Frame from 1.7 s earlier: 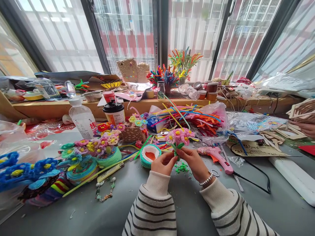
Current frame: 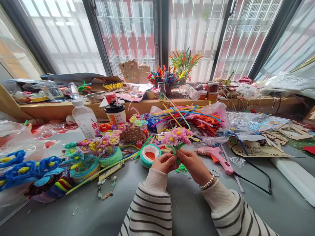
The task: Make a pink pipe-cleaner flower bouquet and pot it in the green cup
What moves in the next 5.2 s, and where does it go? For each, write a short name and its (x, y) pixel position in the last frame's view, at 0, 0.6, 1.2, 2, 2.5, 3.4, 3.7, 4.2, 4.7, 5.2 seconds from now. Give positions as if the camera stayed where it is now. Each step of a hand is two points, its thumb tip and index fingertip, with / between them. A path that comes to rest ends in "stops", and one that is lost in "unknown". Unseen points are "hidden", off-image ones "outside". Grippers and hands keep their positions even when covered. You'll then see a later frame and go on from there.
pink pipe-cleaner flower bouquet: (177, 140) (176, 141) (174, 139) (174, 142) (169, 142) (170, 142) (183, 146) (186, 145) (187, 142) (170, 147)
green pipe-cleaner-wrapped cup: (150, 155) (150, 155) (150, 155) (150, 155) (150, 155) (150, 155) (150, 155) (150, 155) (150, 157) (126, 151)
left hand: (177, 157)/(177, 157) (178, 159)/(178, 155) (178, 158)/(178, 155) (180, 159)/(175, 159) (174, 157)/(172, 151) (175, 156)/(175, 154) (181, 161)/(185, 159) (183, 159)/(185, 161) (150, 165)/(147, 157) (131, 160)/(124, 158)
right hand: (176, 152)/(171, 157) (184, 149)/(184, 143) (183, 149)/(182, 145) (181, 154)/(178, 154) (181, 157)/(178, 154) (180, 157)/(178, 158) (180, 158)/(182, 165) (180, 158)/(181, 161) (181, 153)/(180, 155) (169, 162)/(172, 163)

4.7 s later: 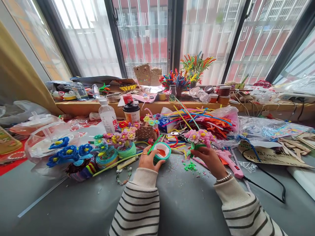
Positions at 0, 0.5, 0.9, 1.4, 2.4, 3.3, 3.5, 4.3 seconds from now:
pink pipe-cleaner flower bouquet: (198, 140) (182, 143) (152, 149) stops
green pipe-cleaner-wrapped cup: (161, 153) (142, 144) (126, 148) (130, 147) (135, 147) stops
white tissue: hidden hidden hidden hidden hidden (169, 120) (171, 109) (165, 129)
left hand: (161, 160)/(159, 153) (146, 153)/(140, 151) (137, 155)/(127, 155) (140, 155)/(130, 154) (142, 155)/(133, 153) stops
right hand: (191, 151)/(190, 153) (179, 158)/(182, 160) (156, 163)/(159, 163) (172, 136)/(173, 133) (171, 137)/(171, 134) (180, 115)/(180, 118) (183, 108)/(184, 108) (170, 127)/(170, 125)

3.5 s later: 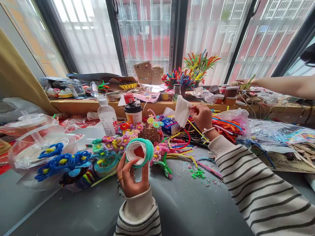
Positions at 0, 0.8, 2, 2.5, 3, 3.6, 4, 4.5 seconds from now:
green pipe-cleaner-wrapped cup: (139, 153) (140, 152) (140, 152) (188, 174) (194, 184) stops
white tissue: (182, 111) (172, 133) (174, 139) hidden hidden hidden hidden hidden
white tissue: hidden hidden (185, 107) (214, 98) (212, 174) (193, 157) (198, 160) (194, 158)
left hand: (148, 163)/(138, 159) (147, 162)/(138, 158) (147, 162)/(138, 159) (188, 191)/(185, 182) (196, 192)/(188, 168) (180, 151)/(179, 150) (178, 157)/(182, 153) (176, 155)/(182, 158)
right hand: (191, 109)/(191, 109) (175, 129)/(175, 126) (189, 97)/(189, 99) (233, 84)/(226, 85) (203, 150)/(198, 150) (210, 158)/(204, 158) (215, 154)/(209, 153) (214, 154)/(214, 151)

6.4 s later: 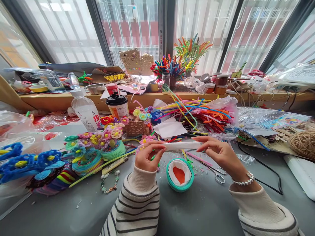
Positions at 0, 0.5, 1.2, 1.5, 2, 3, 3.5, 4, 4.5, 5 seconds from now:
green pipe-cleaner-wrapped cup: (180, 175) (180, 175) (179, 172) (180, 174) (180, 174) (179, 176) (173, 177) (175, 177) (171, 176) (171, 176)
white tissue: (180, 146) (181, 154) (194, 141) (187, 160) (179, 166) (177, 171) (185, 173) (174, 173) (174, 172) (170, 167)
left hand: (164, 150)/(166, 148) (179, 162)/(182, 158) (186, 184)/(182, 184) (173, 173)/(176, 167) (173, 166)/(174, 166) (171, 165)/(166, 163) (169, 164)/(166, 161) (169, 165)/(166, 160) (168, 173)/(170, 171) (184, 183)/(181, 173)
right hand: (205, 149)/(198, 152) (190, 156)/(188, 157) (201, 144)/(200, 145) (196, 159)/(194, 161) (182, 165)/(182, 166) (184, 161)/(182, 163) (182, 166)/(176, 167) (178, 167)/(178, 168) stops

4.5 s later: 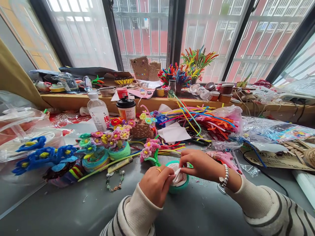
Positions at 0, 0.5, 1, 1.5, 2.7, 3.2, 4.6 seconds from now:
white tissue: (177, 175) (173, 170) (175, 173) (176, 177) (179, 178) (177, 177) (182, 179)
left hand: (172, 175)/(173, 174) (187, 186)/(184, 176) (177, 182)/(180, 176) (174, 175)/(176, 171) (172, 187)/(179, 174) (174, 188)/(177, 176) (183, 205)/(184, 188)
right hand: (181, 170)/(182, 170) (179, 169)/(182, 170) (177, 174)/(182, 174) (179, 176)/(178, 175) (181, 177)/(182, 180) (185, 187)/(182, 188) (186, 145)/(181, 146)

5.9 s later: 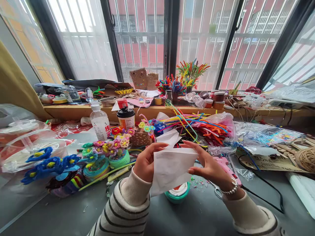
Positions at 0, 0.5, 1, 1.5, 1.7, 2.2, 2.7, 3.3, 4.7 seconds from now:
white tissue: (171, 168) (182, 165) (180, 158) (179, 159) (181, 163) (177, 160) (178, 159) (179, 158) (179, 167)
left hand: (169, 158)/(168, 146) (155, 147)/(170, 153) (164, 159)/(164, 155) (161, 159)/(164, 155) (158, 161)/(164, 163) (159, 163)/(162, 151) (165, 162)/(163, 157) (160, 162)/(165, 166) (175, 169)/(177, 170)
right hand: (188, 167)/(185, 141) (197, 153)/(189, 153) (196, 158)/(193, 153) (196, 157)/(192, 154) (199, 157)/(197, 158) (194, 156)/(190, 152) (195, 157)/(191, 152) (199, 155)/(199, 158) (185, 171)/(180, 165)

